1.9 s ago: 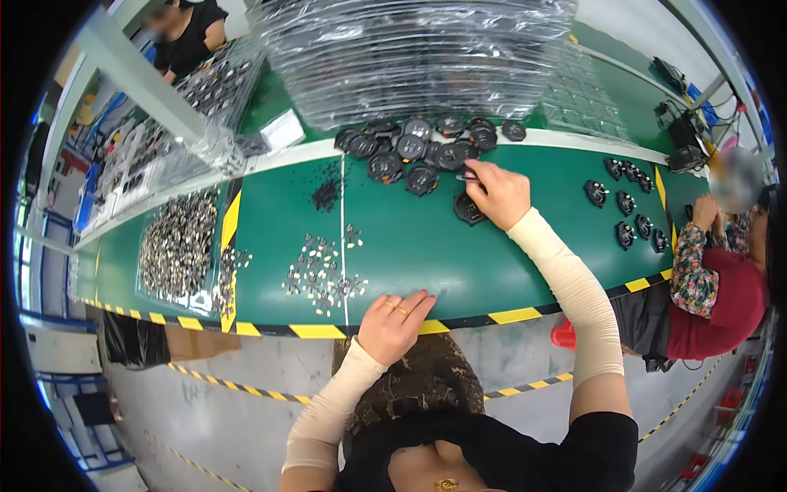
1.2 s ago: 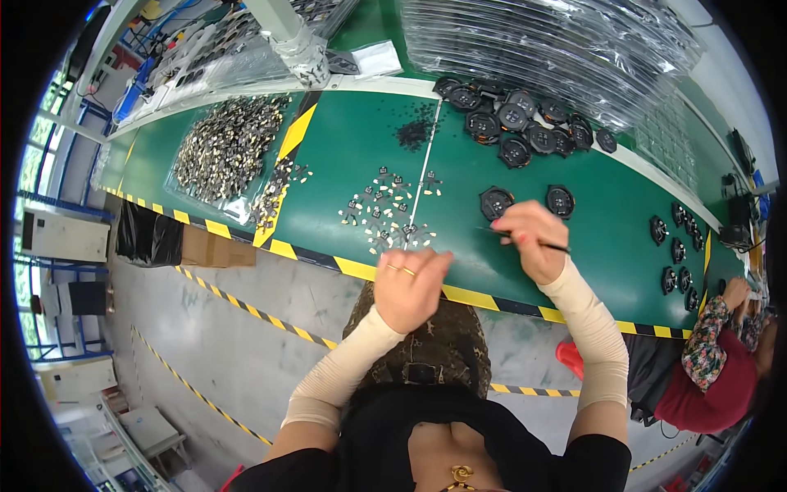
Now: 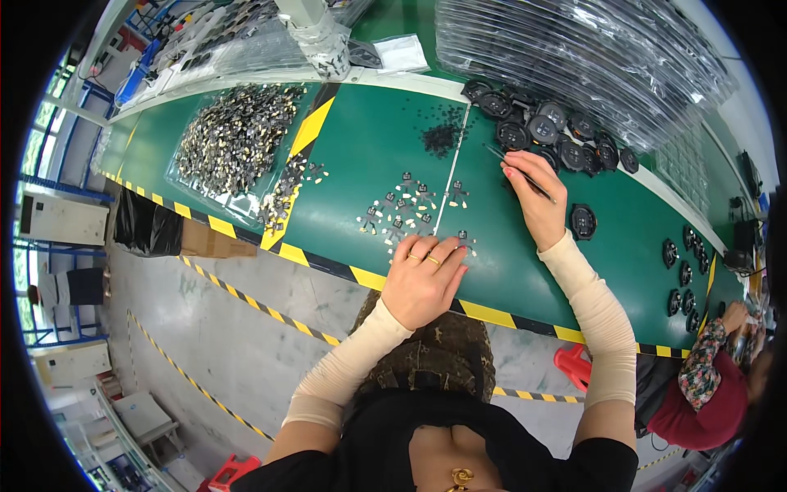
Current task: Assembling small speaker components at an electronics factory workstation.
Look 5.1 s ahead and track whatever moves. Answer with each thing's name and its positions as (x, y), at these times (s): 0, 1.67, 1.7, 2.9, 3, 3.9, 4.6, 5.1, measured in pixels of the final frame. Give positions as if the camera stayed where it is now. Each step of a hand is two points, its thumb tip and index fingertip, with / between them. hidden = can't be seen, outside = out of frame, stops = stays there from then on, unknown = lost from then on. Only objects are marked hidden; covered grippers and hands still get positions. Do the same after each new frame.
metal tweezers: (519, 173) (511, 254) (511, 254) (509, 260) stops
right hand: (508, 171)/(507, 160) (505, 257)/(500, 245) (504, 258)/(499, 246) (504, 267)/(495, 256) stops

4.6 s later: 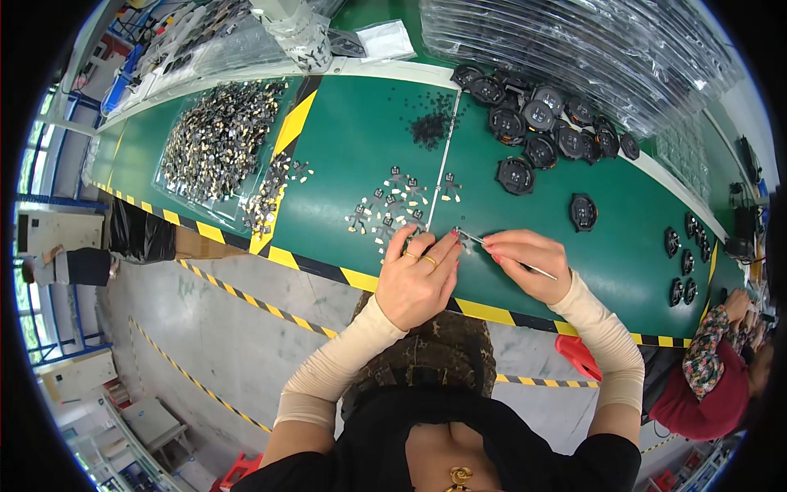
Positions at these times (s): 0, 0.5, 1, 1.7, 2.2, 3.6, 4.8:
metal tweezers: (507, 253) (505, 257) (504, 261) (582, 250) (563, 270) (556, 270) (710, 275)
round black speaker housing: (515, 175) (515, 175) (515, 175) (512, 211) (500, 272) (503, 270) (698, 273)
small flex circuit with gold tabs: (461, 236) (461, 236) (458, 237) (555, 209) (508, 260) (504, 264) hidden
left hand: (447, 264)/(458, 247) (443, 263)/(456, 246) (446, 259)/(452, 245) (500, 251)/(521, 224) (469, 297)/(495, 283) (472, 298)/(495, 285) (466, 291)/(490, 285)

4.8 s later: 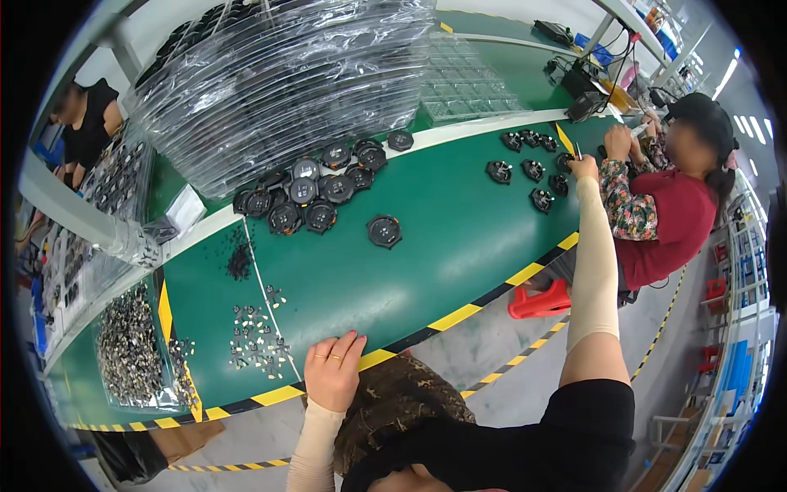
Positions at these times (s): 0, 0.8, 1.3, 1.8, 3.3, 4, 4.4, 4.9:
metal tweezers: (578, 153) (379, 280) (339, 306) (321, 301) (373, 325) (389, 326) (377, 322) (384, 285)
round black speaker housing: (385, 230) (362, 265) (348, 279) stops
small flex circuit with gold tabs: (275, 296) (275, 296) (275, 296) (285, 298) (339, 328) (340, 328) (339, 328) (353, 284)
left hand: (351, 354)/(362, 337) (354, 353)/(362, 333) (308, 320)/(297, 303) (308, 318)/(296, 303) (349, 349)/(347, 330) (349, 348)/(347, 332) (350, 349)/(345, 333) (337, 349)/(340, 327)
right hand: (568, 162)/(575, 161) (379, 274)/(370, 262) (361, 318)/(336, 313) (346, 310)/(321, 307) (392, 334)/(374, 332) (391, 334)/(376, 331) (396, 331)/(379, 328) (406, 295)/(390, 297)

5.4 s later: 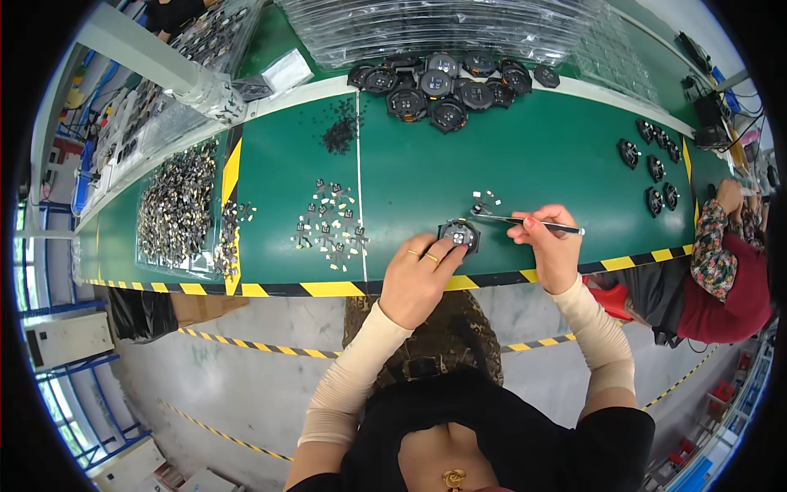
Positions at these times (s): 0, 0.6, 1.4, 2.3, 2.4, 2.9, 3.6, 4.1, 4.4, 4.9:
metal tweezers: (529, 221) (512, 217) (513, 215) (460, 221) (463, 221) (691, 159) (688, 171) (521, 147) (509, 195) (512, 234)
round black speaker housing: (459, 236) (457, 236) (459, 235) (460, 233) (463, 232) (683, 167) hidden hidden hidden hidden
round black speaker housing: hidden hidden hidden hidden hidden hidden hidden (476, 97) (477, 151) (443, 199)
round black speaker housing: hidden hidden hidden hidden hidden hidden hidden hidden (496, 135) (490, 163)
small flex circuit with gold tabs: (483, 202) (460, 230) (461, 230) hidden hidden hidden hidden hidden hidden hidden
left hand: (449, 265)/(459, 248) (456, 266)/(458, 254) (446, 269)/(460, 255) (444, 269)/(460, 254) (444, 269)/(460, 254) (442, 269)/(459, 256) (437, 268)/(451, 260) (440, 270)/(461, 253) (443, 274)/(462, 254) (424, 271)/(435, 252)
right hand: (529, 219)/(532, 212) (505, 215)/(518, 209) (503, 213)/(517, 208) (466, 231)/(467, 214) (470, 230)/(470, 214) (685, 164)/(692, 161) (681, 170)/(688, 175) (516, 143)/(496, 118) (508, 186)/(486, 166) (495, 225)/(473, 209)

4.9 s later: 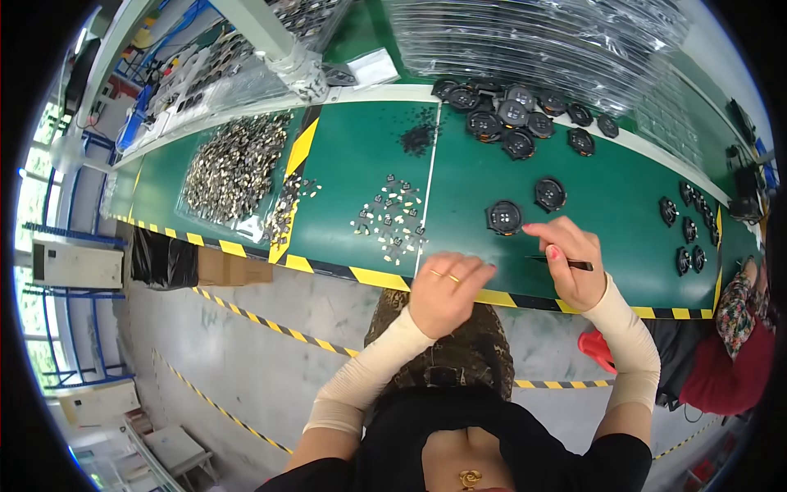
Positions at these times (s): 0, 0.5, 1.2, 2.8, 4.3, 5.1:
metal tweezers: (559, 261) (472, 267) (566, 251) (556, 264) hidden (513, 252)
round black speaker housing: (503, 218) (503, 218) (503, 218) (506, 258) stops
small flex circuit with gold tabs: hidden (441, 243) (528, 218) (508, 256) hidden hidden
left hand: (470, 281)/(486, 264) (444, 272)/(446, 253) (464, 263)/(480, 237) (496, 287)/(500, 273) (495, 286)/(502, 274) (487, 286)/(505, 268)
right hand: (546, 250)/(530, 231) (488, 292)/(470, 276) (560, 259)/(553, 249) (553, 260)/(563, 259) unknown

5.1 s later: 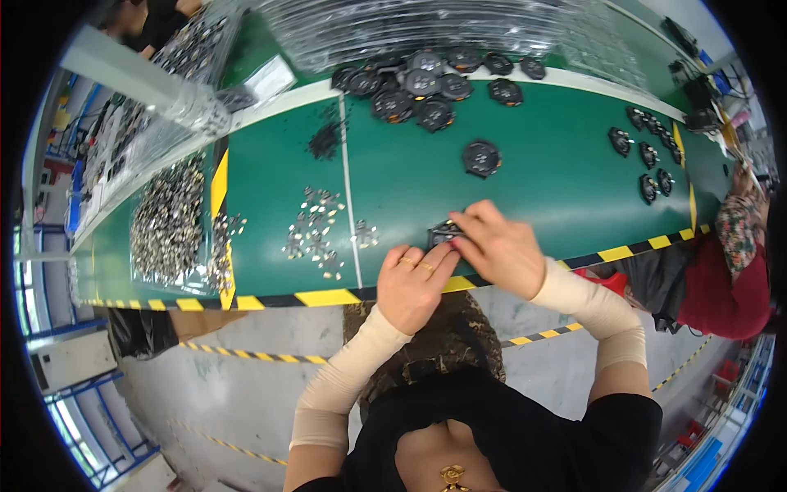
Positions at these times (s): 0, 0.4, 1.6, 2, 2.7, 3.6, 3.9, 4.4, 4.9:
metal tweezers: (455, 231) (504, 192) hidden (423, 249) (478, 193) (502, 223) (492, 214) (490, 214) (501, 203)
round black speaker housing: (445, 236) (490, 194) hidden hidden hidden hidden hidden hidden hidden
round black speaker housing: (482, 157) (482, 157) (482, 157) (482, 157) (482, 157) (439, 247) stops
round black speaker housing: (505, 92) (505, 92) (466, 147) (456, 150) stops
small flex circuit with gold tabs: (364, 232) (364, 232) (364, 232) (364, 232) (423, 174) (440, 237) stops
left hand: (439, 273)/(451, 249) (432, 276)/(449, 258) (431, 270)/(449, 250) (379, 255)/(375, 238) (407, 266)/(413, 245) (436, 276)/(438, 265) (434, 276)/(438, 265) (434, 277)/(438, 266) (431, 274)/(441, 260)
right hand: (460, 240)/(456, 217) (504, 194)/(510, 182) (476, 163)/(478, 148) (435, 276)/(421, 259) (483, 205)/(472, 194) (503, 218)/(512, 211) (491, 210)/(503, 201) (487, 209)/(500, 201) (489, 203)/(488, 191)

